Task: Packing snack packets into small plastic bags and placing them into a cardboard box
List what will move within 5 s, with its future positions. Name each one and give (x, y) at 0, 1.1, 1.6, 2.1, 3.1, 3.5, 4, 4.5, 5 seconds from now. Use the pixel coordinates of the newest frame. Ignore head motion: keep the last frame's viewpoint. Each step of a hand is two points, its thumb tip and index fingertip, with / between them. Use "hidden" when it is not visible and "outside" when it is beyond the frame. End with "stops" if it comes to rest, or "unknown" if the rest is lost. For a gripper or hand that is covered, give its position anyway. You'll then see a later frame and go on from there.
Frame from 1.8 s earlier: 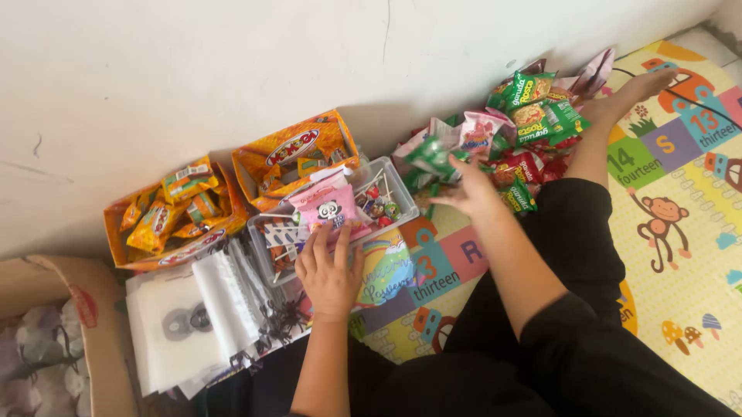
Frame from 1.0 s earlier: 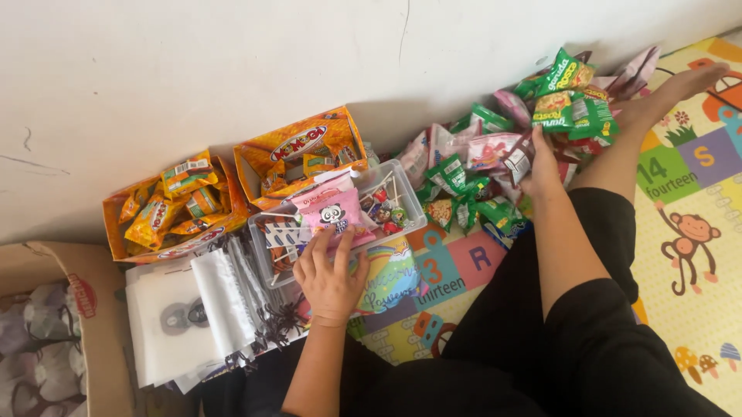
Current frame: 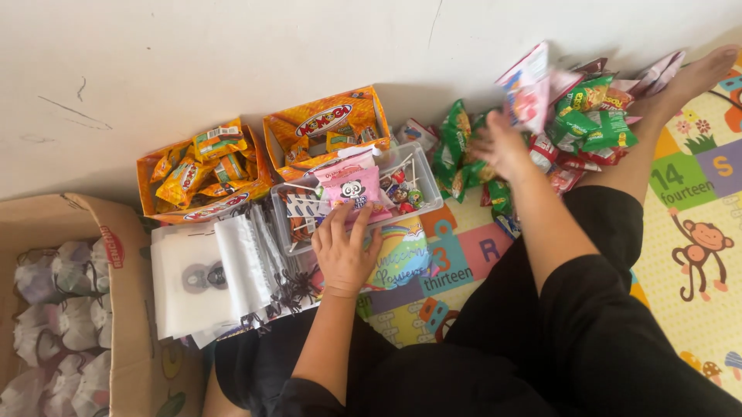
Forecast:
frosted drawstring bag with bear print: (245, 264) (245, 264) (245, 264) (245, 264) (245, 264) (236, 253) (243, 245) (225, 260) (226, 265)
lollipop with white stick: hidden hidden hidden (481, 181) (397, 190) hidden hidden hidden hidden
pale pink snack packet: (527, 88) (514, 110) stops
left hand: (377, 226)/(371, 204) (378, 228)/(371, 206) (374, 229)/(370, 206) (375, 227)/(370, 203) (377, 239)/(374, 219) (248, 261)/(234, 248) (267, 266)/(263, 265) (247, 264)/(251, 268) (241, 280)/(250, 274)
right hand: (494, 104)/(496, 113) (463, 172)/(469, 168) (450, 181)/(466, 181) (471, 165)/(466, 159) (398, 193)/(388, 189) (356, 264)/(344, 262) (347, 272)/(337, 270) (237, 184)/(226, 177) (231, 143)/(223, 117)

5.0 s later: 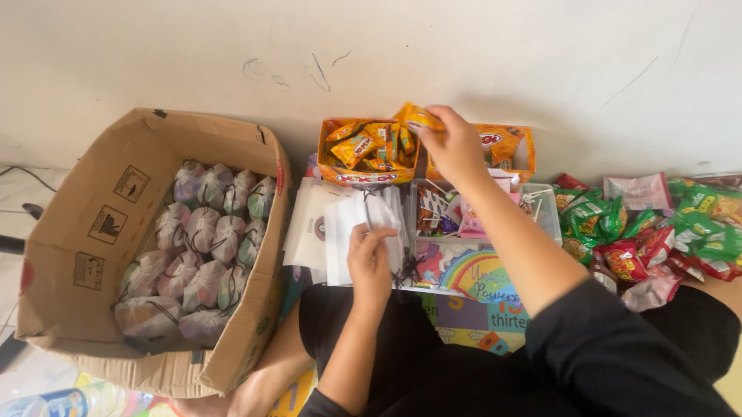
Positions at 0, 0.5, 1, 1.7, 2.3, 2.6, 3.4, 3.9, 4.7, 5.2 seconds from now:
frosted drawstring bag with bear print: (359, 226) (439, 206) (431, 210) (445, 215) (469, 227) (493, 196) (449, 213) (424, 205) (446, 185) (450, 182)
pink and white candy packet with blue lettering: (488, 186) (488, 186) (488, 186) (488, 186) (488, 186) (488, 186) (488, 186) (477, 186) (541, 220) (528, 227)
orange Momogi snack packet: (420, 119) (496, 232) (507, 223) (511, 237) stops
left hand: (379, 241)/(393, 237) (467, 213)/(466, 223) (454, 234)/(454, 225) (480, 249)/(480, 230) (522, 275)/(538, 265) (529, 294)/(508, 287) (446, 237)/(453, 236) (416, 233)/(426, 219) (480, 234)/(477, 199) (470, 240)/(473, 202)
right hand: (420, 131)/(424, 110) (486, 243)/(489, 208) (504, 233)/(506, 214) (484, 237)/(502, 201) (518, 235)/(511, 231) (532, 234)/(539, 224) (497, 222)/(482, 209) (498, 190)/(509, 185) (567, 218)/(605, 212) (534, 244)/(549, 241)

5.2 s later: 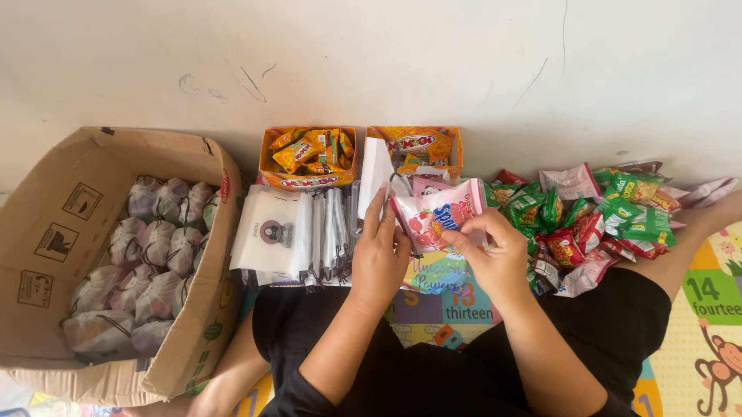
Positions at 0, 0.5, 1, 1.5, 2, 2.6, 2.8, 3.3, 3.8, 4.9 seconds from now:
frosted drawstring bag with bear print: (378, 180) (380, 184) (398, 206) (428, 229) (425, 233) (382, 210) (343, 192) (357, 198) (399, 215) (420, 220)
pink Hello Panda packet: (431, 188) (431, 188) (431, 188) (431, 188) (431, 188) (431, 188) (431, 188) (437, 195) (437, 203) (401, 221)
pink and white candy packet with blue lettering: (442, 215) (440, 214) (400, 212) (402, 220) (398, 215) (353, 202) (314, 197) (324, 203) (368, 207) (392, 208)
left hand: (393, 231)/(390, 195) (399, 236)/(407, 208) (439, 263)/(460, 241) (369, 210)/(366, 190) (400, 245)/(370, 218) (369, 224)/(338, 203) (331, 210)/(305, 202) (340, 213)/(319, 201) (385, 230)/(361, 213) (419, 259)/(379, 201)
right hand: (446, 230)/(458, 227) (442, 240)/(427, 227) (434, 252)/(426, 256) (447, 246)/(434, 237) (459, 234)/(435, 217) (436, 237)/(439, 241) (444, 202)/(442, 194) (437, 211)/(450, 193) (464, 209)/(468, 190) (423, 237)/(438, 225)

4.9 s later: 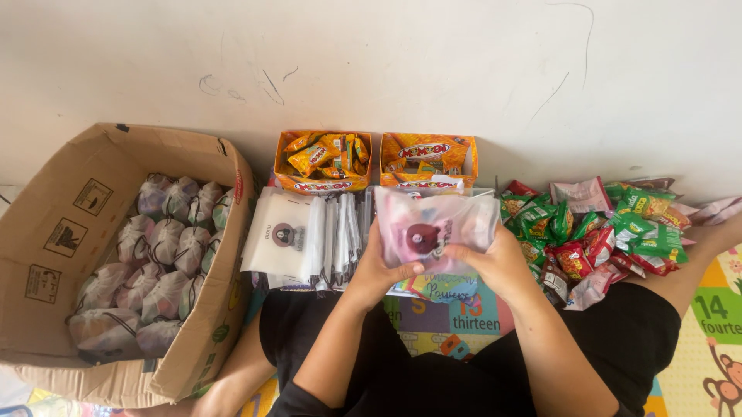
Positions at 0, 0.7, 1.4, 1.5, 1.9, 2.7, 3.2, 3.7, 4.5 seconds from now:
frosted drawstring bag with bear print: (435, 229) (438, 229) (430, 227) (429, 234) (391, 212) (400, 220) (423, 250) (432, 252) (425, 244)
pink Hello Panda packet: (435, 232) (432, 236) (415, 236) (413, 242) (374, 224) (380, 231) (402, 250) (410, 252) (405, 247)
pink and white candy packet with blue lettering: (408, 217) (415, 212) (406, 217) (403, 225) (359, 212) (366, 218) (396, 231) (408, 234) (402, 226)
left hand: (434, 268)/(393, 209) (410, 252)/(402, 220) (418, 257)/(407, 230) (420, 262)/(409, 238) (383, 233)/(374, 216) (385, 239)/(382, 224) (408, 265)/(402, 248) (417, 267)/(413, 245) (391, 237)/(406, 234)
right hand: (438, 247)/(453, 235) (443, 248)/(461, 254) (450, 247)/(461, 231) (445, 248)/(447, 240) (476, 222)/(464, 210) (491, 221)/(486, 203) (458, 257)/(453, 248) (453, 250)/(456, 239) (440, 258)/(447, 246)

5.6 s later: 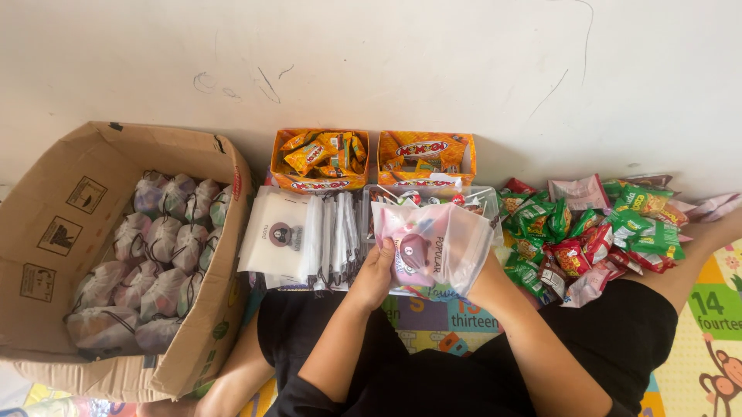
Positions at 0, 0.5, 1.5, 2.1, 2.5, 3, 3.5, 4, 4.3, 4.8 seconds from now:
frosted drawstring bag with bear print: (431, 244) (433, 245) (436, 254) (426, 248) (428, 243) (434, 248) (430, 248) (436, 227) (446, 210) (450, 253)
pink Hello Panda packet: (412, 253) (411, 252) (417, 264) (409, 255) (408, 244) (413, 246) (410, 244) (421, 238) (429, 225) (447, 259)
pink and white candy packet with blue lettering: (412, 225) (412, 224) (410, 233) (403, 228) (402, 225) (404, 232) (401, 234) (403, 226) (411, 212) (430, 245)
left hand: (393, 237)/(416, 242) (386, 236)/(400, 227) (431, 267)/(416, 227) (407, 251)/(410, 234) (421, 258)/(413, 231) (428, 282)/(417, 239) (423, 268)/(410, 235) (412, 251)/(399, 226) (412, 242)/(404, 220) (433, 272)/(418, 229)
right hand: (428, 249)/(439, 239) (436, 247)/(446, 236) (441, 242)/(455, 233) (463, 244)/(475, 232) (451, 236)/(454, 228) (467, 235)/(458, 233) (477, 239)/(457, 245) (491, 216)/(497, 213) (443, 246)/(473, 200) (430, 266)/(438, 222)

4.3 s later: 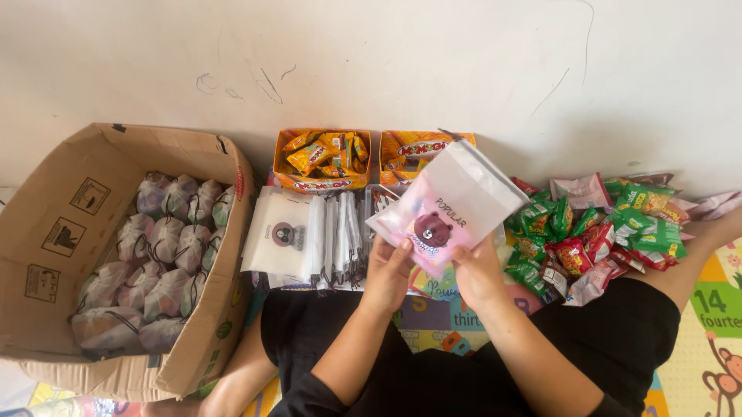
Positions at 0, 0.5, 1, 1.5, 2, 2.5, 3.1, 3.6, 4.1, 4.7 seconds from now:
frosted drawstring bag with bear print: (446, 208) (450, 251) (435, 240) (432, 208) (436, 221) (429, 217) (443, 198) (445, 193) (440, 202) (438, 209)
pink Hello Panda packet: (429, 224) (448, 257) (433, 248) hidden hidden hidden hidden hidden hidden hidden
pink and white candy packet with blue lettering: (412, 211) (430, 243) (412, 235) hidden hidden hidden hidden (434, 190) (437, 196) hidden
orange Momogi snack packet: hidden (456, 245) (440, 238) hidden hidden hidden hidden hidden hidden hidden
lollipop with white stick: hidden hidden hidden hidden (482, 213) (439, 209) (442, 208) (446, 206) hidden hidden
left hand: (413, 240)/(404, 219) (433, 270)/(418, 227) (430, 249)/(420, 217) (416, 219)/(408, 192) (418, 229)/(414, 202) (420, 232)/(413, 201) (441, 233)/(414, 185) (411, 195)/(414, 191) (386, 194)/(393, 198) (325, 199)/(329, 202)
right hand: (444, 244)/(473, 198) (430, 264)/(438, 220) (449, 248)/(449, 225) (468, 226)/(472, 220) (468, 226)/(480, 219) (459, 218)/(444, 211) (487, 205)/(468, 193) (484, 179)/(475, 180) (509, 186)/(504, 185) (556, 179)/(549, 183)

